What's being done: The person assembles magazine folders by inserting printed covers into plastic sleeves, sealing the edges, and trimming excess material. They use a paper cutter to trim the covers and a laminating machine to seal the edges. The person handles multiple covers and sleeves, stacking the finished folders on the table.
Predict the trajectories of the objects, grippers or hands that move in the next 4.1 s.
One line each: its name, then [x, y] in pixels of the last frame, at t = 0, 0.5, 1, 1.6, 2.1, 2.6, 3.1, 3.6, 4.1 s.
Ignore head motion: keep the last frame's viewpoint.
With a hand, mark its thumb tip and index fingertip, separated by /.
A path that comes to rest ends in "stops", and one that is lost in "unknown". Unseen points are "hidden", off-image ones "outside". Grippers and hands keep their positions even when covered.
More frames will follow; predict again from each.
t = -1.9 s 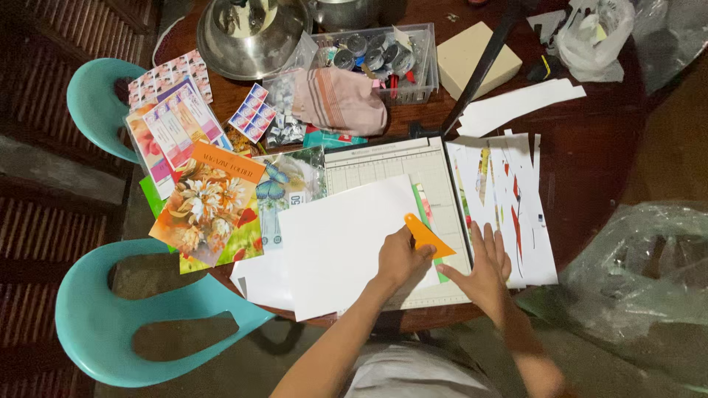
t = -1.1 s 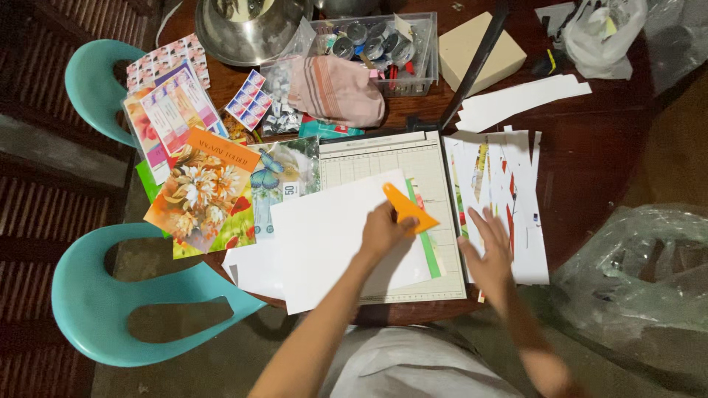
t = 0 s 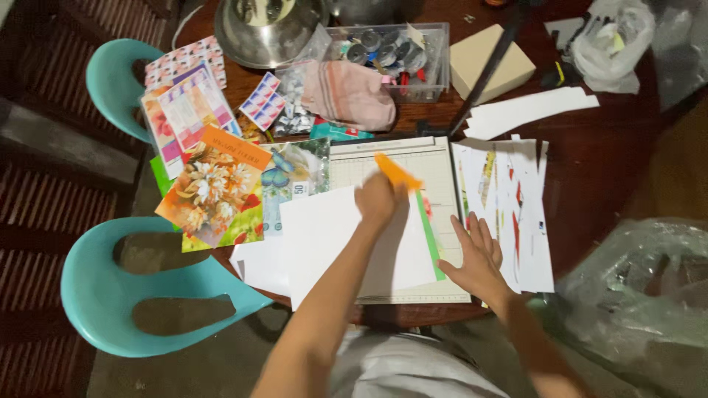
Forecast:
orange plastic scraper: [398, 174] [273, 224] [267, 246] stops
pink floral cover with green band: [430, 234] [394, 209] [380, 197] [353, 176] [412, 237] [439, 260] [443, 205] [438, 197] [434, 239]
white laminating film sheet with grid backing: [356, 243] [363, 242] [366, 242] [356, 239] [388, 223] [380, 239] [383, 257] [374, 255] [372, 242]
left hand: [404, 189]/[391, 190] [267, 227]/[254, 204] [305, 236]/[301, 230] [290, 194]/[289, 185] [342, 217]/[332, 184] [416, 236]/[405, 214] [412, 250]/[401, 228] [403, 257]/[394, 236] [407, 240]/[396, 218]
right hand: [437, 264]/[455, 217] [413, 234]/[448, 193] [455, 252]/[478, 233] [415, 206]/[435, 191] [445, 211]/[443, 210] [458, 220]/[458, 216] [459, 221]/[468, 219] [450, 219]/[461, 215] [452, 229]/[449, 214]

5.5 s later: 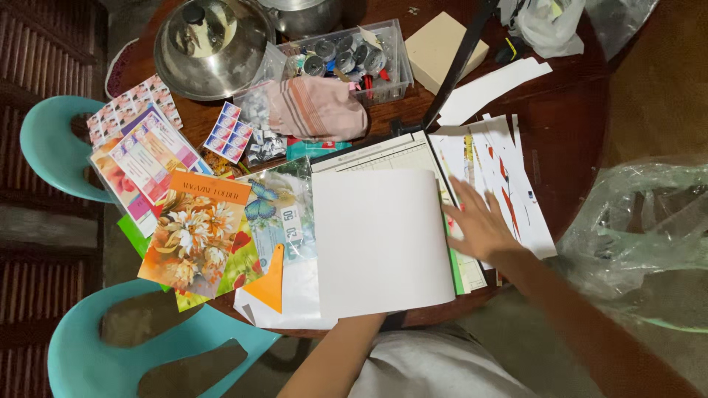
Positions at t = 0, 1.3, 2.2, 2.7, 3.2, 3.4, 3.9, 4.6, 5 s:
orange plastic scraper: [269, 284] [269, 284] [269, 284] [269, 284] [299, 256] [470, 241] [451, 250] [436, 213] hidden
pink floral cover with green band: [455, 263] [435, 241] [407, 236] stops
white laminating film sheet with grid backing: [383, 243] [378, 241] [368, 243] [367, 237] [365, 238] [367, 241] [370, 240] [398, 234] [423, 232]
left hand: [418, 240]/[403, 223] [406, 244]/[395, 230] [402, 247]/[391, 235] [394, 264]/[385, 252] [398, 262]/[391, 251] [398, 263]/[390, 252] [389, 263]/[381, 254] [380, 255]/[373, 249] [355, 258]/[347, 260]
right hand: [450, 243]/[443, 204] [456, 290]/[439, 238] [472, 320]/[458, 300] [283, 291]/[259, 262] [322, 255]/[318, 248] [490, 247]/[484, 237] [467, 257]/[464, 243] [447, 208]/[447, 196] [467, 249]/[473, 232]

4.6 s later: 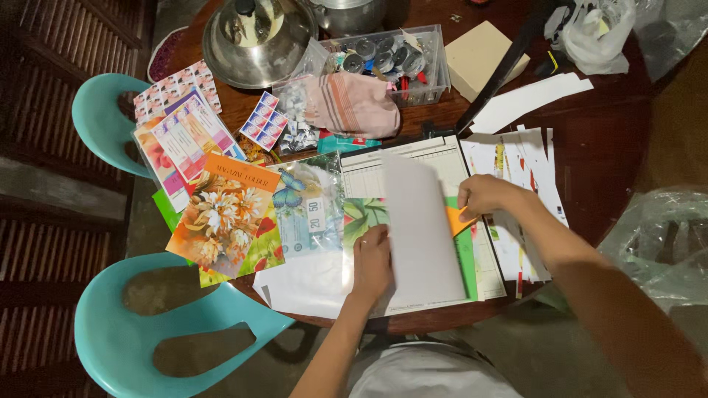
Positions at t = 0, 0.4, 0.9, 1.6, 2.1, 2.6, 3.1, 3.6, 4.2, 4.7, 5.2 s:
orange plastic scraper: [459, 219] hidden hidden [425, 223] [382, 243] [405, 286] [461, 256] [517, 249] [582, 233] [453, 277] [406, 234]
pink floral cover with green band: [415, 249] [415, 249] [415, 249] [415, 249] [415, 249] [415, 249] [421, 249] [513, 240] [440, 256] [435, 247] [443, 254]
white laminating film sheet with grid backing: [420, 234] [445, 235] [398, 240] [310, 244] [298, 246] [295, 244] [333, 236] [471, 199] [363, 213] [359, 228] [363, 203]
left hand: [400, 253]/[394, 247] [375, 254]/[367, 255] [323, 248]/[314, 248] [240, 255]/[232, 249] [236, 241]/[223, 226] [359, 244]/[342, 230] [346, 209]/[342, 214] [469, 199]/[461, 201] [358, 230]/[344, 209] [428, 285]/[441, 263] [391, 224]/[398, 220]
right hand: [472, 215]/[472, 203] [487, 258]/[495, 243] [449, 240]/[459, 221] [434, 230]/[440, 222] [385, 242]/[391, 235] [417, 294]/[425, 286] [477, 273]/[480, 268] [527, 265]/[517, 261] [566, 272]/[574, 260] [460, 262]/[455, 254] [486, 255]/[510, 241]

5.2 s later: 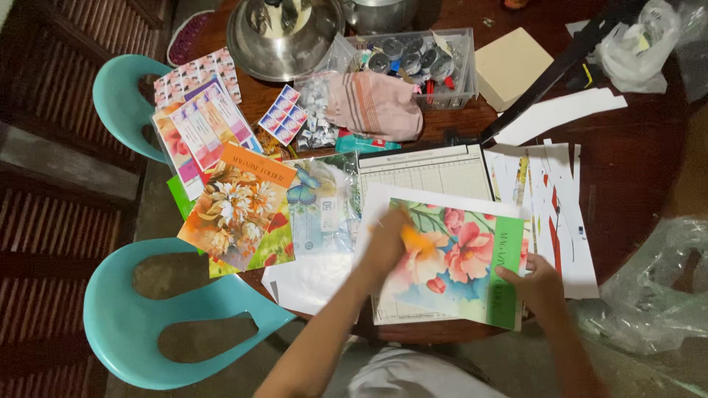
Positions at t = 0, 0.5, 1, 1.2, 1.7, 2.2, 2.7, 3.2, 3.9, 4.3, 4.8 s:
orange plastic scraper: [418, 240] [425, 223] [308, 228] [323, 219] [322, 244] stops
pink floral cover with green band: [454, 262] [461, 261] [492, 262] [468, 257] [431, 229] [429, 212] [433, 206] [435, 206] [434, 208] [434, 206] [431, 211]
white laminating film sheet with grid backing: [376, 205] [370, 223] [433, 193] [461, 181] [503, 207] [512, 203] [511, 192] [523, 226] [526, 206] [508, 184] [510, 205]
black paper cutter blade arm: [553, 72] [553, 72] [553, 72] [553, 72] [553, 72] [553, 72] [553, 72] [553, 72] [553, 72] [553, 72] [630, 32]
left hand: [405, 229]/[411, 225] [425, 225]/[422, 213] [308, 236]/[297, 220] [329, 229]/[306, 210] [440, 225]/[459, 205] [476, 202]/[479, 173] [479, 188]/[481, 160] [478, 186]/[480, 162] [480, 187]/[481, 159] [482, 193]/[478, 161] [478, 195]/[479, 163]
right hand: [498, 267]/[524, 255] [518, 258]/[521, 261] [538, 305]/[534, 305] [494, 322]/[477, 314] [481, 250]/[483, 229] [493, 192]/[497, 193] [495, 189]/[495, 186] [485, 173]/[488, 156] [484, 167]/[485, 153] [501, 247]/[507, 220] outside

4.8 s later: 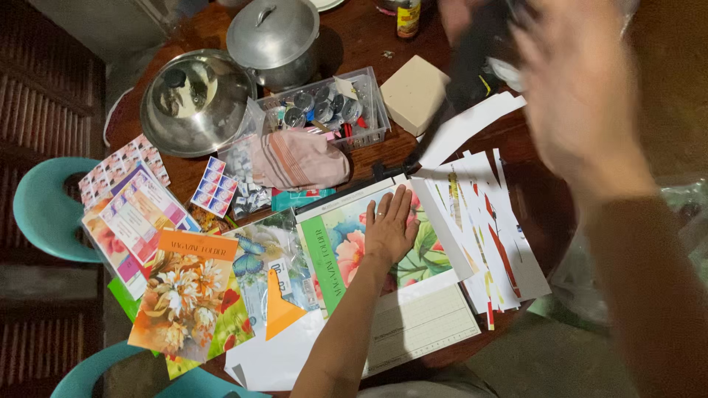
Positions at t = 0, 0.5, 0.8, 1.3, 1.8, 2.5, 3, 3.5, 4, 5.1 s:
pink floral cover with green band: [376, 250] [374, 246] [373, 246] [373, 248] [373, 247] [357, 277] [368, 279] [373, 297] [413, 263] [398, 252]
white laminating film sheet with grid backing: [445, 227] [412, 293] [401, 299] [353, 318] [355, 316] [394, 326] [402, 318] [416, 316] [465, 251] [453, 239]
black paper cutter blade arm: [459, 83] [459, 263] [459, 263] [459, 270] [497, 293] [514, 171] stops
white paper offcut strip: hidden [450, 226] [450, 226] [450, 226] [450, 226] [465, 234] [440, 213] [489, 149] [461, 138] [470, 132]
left hand: [414, 223]/[407, 192] [415, 223]/[407, 193] [415, 223]/[408, 192] [435, 258]/[432, 236] [435, 259]/[431, 236] [374, 278]/[351, 246] [355, 285]/[341, 249] [356, 298]/[330, 278] [424, 261]/[412, 238] [427, 234]/[418, 204]
right hand: outside/[503, 17] [489, 352]/[482, 342] [417, 309]/[430, 274] [474, 332]/[496, 317] [509, 310]/[501, 346] [459, 238]/[469, 233] [453, 235]/[461, 229] [489, 142]/[482, 142] [462, 145]/[479, 118] [464, 292]/[461, 289]

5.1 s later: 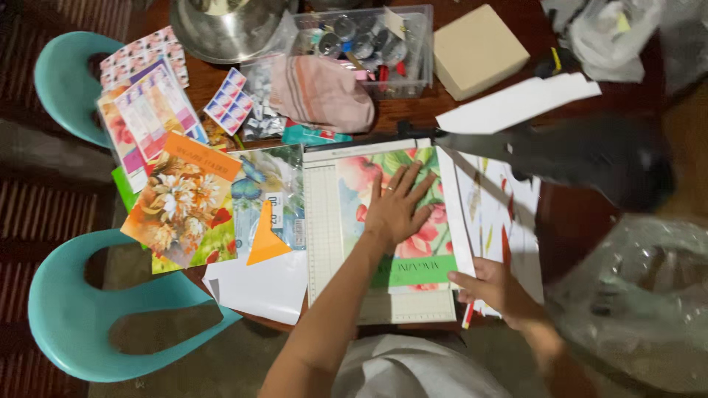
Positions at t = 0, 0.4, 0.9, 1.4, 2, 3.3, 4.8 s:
black paper cutter blade arm: [553, 155] [553, 155] [553, 155] [553, 155] [553, 155] [553, 155] [452, 250]
left hand: [431, 209]/[431, 174] [433, 195]/[429, 166] [430, 193]/[426, 163] [429, 192]/[425, 162] [429, 193]/[426, 162] [431, 193]/[425, 162] [426, 189]/[424, 160]
right hand: [450, 277]/[448, 273] [449, 278]/[465, 291] [452, 278]/[454, 280] [452, 277]/[454, 281] [459, 278]/[457, 280] [458, 281]/[458, 284] [463, 344]/[465, 347]

